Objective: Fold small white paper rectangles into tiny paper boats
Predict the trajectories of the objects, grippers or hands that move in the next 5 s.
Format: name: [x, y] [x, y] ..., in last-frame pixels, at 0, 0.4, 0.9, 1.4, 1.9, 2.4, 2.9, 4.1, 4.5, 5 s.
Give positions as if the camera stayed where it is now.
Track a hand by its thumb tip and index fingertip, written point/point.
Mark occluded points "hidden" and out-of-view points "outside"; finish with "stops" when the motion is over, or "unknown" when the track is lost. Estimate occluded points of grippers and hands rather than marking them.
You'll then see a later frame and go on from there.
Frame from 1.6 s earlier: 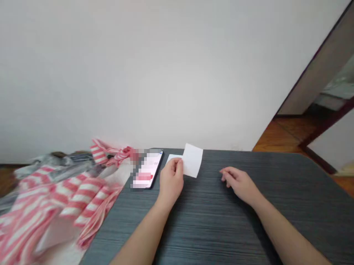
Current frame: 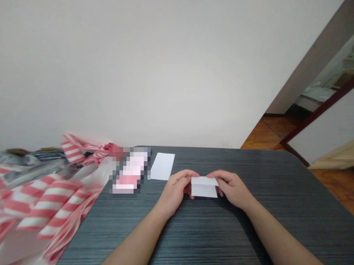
left hand: [192, 176]/[198, 177] [200, 180]/[199, 174] [201, 179]/[200, 182] [200, 179]/[199, 183] [200, 180]/[199, 184] [200, 180]/[199, 185] [200, 180]/[198, 185] [202, 183]/[201, 189] [204, 182]/[204, 188] [204, 183]/[204, 196]
right hand: [214, 180]/[207, 180] [212, 179]/[207, 174] [213, 178]/[208, 177] [212, 180]/[208, 178] [212, 180]/[208, 178] [212, 179]/[209, 178] [213, 177]/[213, 186] [211, 181]/[210, 187] [211, 180]/[212, 188] [210, 180]/[208, 184]

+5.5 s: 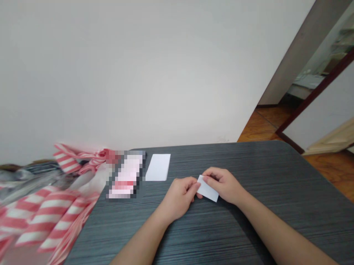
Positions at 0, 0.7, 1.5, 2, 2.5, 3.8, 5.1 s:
small white paper sheet: [207, 189] [208, 191] [206, 185] [204, 182] [203, 181] [201, 181] [200, 180]
left hand: [201, 184]/[202, 197] [202, 185]/[202, 199] [199, 181]/[200, 193] [197, 179]/[197, 189] [197, 178]/[197, 187] [198, 178]/[196, 187] [197, 180]/[197, 175]
right hand: [203, 178]/[202, 182] [204, 178]/[204, 183] [207, 176]/[207, 182] [209, 175]/[212, 184] [211, 175]/[213, 184] [206, 180]/[208, 181] [205, 179]/[204, 177]

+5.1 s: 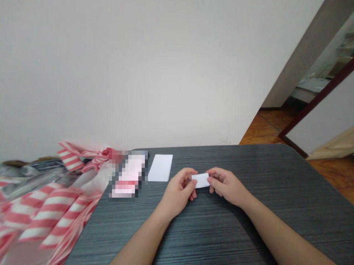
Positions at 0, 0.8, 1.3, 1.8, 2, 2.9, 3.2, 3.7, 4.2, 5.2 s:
small white paper sheet: [201, 180] [201, 180] [201, 181] [201, 184] [201, 185] [201, 189] stops
left hand: [198, 181]/[198, 175] [197, 180]/[198, 176] [198, 181]/[197, 177] [201, 182]/[202, 186] [201, 182]/[202, 186] [202, 183]/[202, 191] [202, 183]/[203, 190] [201, 182]/[202, 188] stops
right hand: [206, 180]/[205, 178] [206, 181]/[204, 179] [207, 180]/[208, 187] [206, 184]/[208, 192] [206, 184]/[208, 192] [204, 185]/[207, 196] stops

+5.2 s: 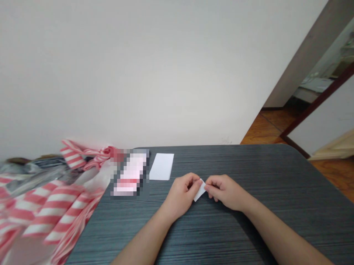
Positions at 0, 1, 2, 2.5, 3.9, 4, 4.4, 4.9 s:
small white paper sheet: [200, 190] [201, 189] [202, 184] [202, 182] [206, 186] [204, 187] [204, 184] [205, 183]
right hand: [205, 187]/[209, 196] [206, 187]/[209, 196] [208, 182]/[212, 191] [209, 181]/[213, 189] [210, 179]/[212, 185] [209, 181]/[211, 187] [210, 183]/[213, 192] [210, 181]/[213, 189]

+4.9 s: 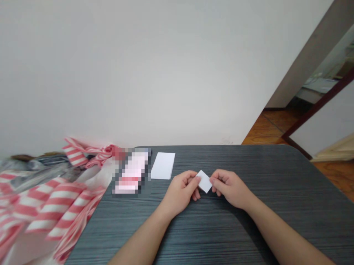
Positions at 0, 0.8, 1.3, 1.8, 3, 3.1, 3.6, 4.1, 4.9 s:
left hand: [202, 178]/[204, 181] [202, 178]/[203, 183] [201, 176]/[203, 183] [202, 176]/[203, 184] [204, 181]/[203, 186] [203, 180]/[203, 185] [202, 180]/[202, 185] [205, 184]/[204, 186] [203, 182]/[201, 190]
right hand: [210, 180]/[213, 189] [208, 183]/[211, 190] [208, 190]/[209, 188] [208, 191]/[209, 189] [209, 180]/[208, 179] [209, 181]/[207, 177] [208, 180]/[209, 188] stops

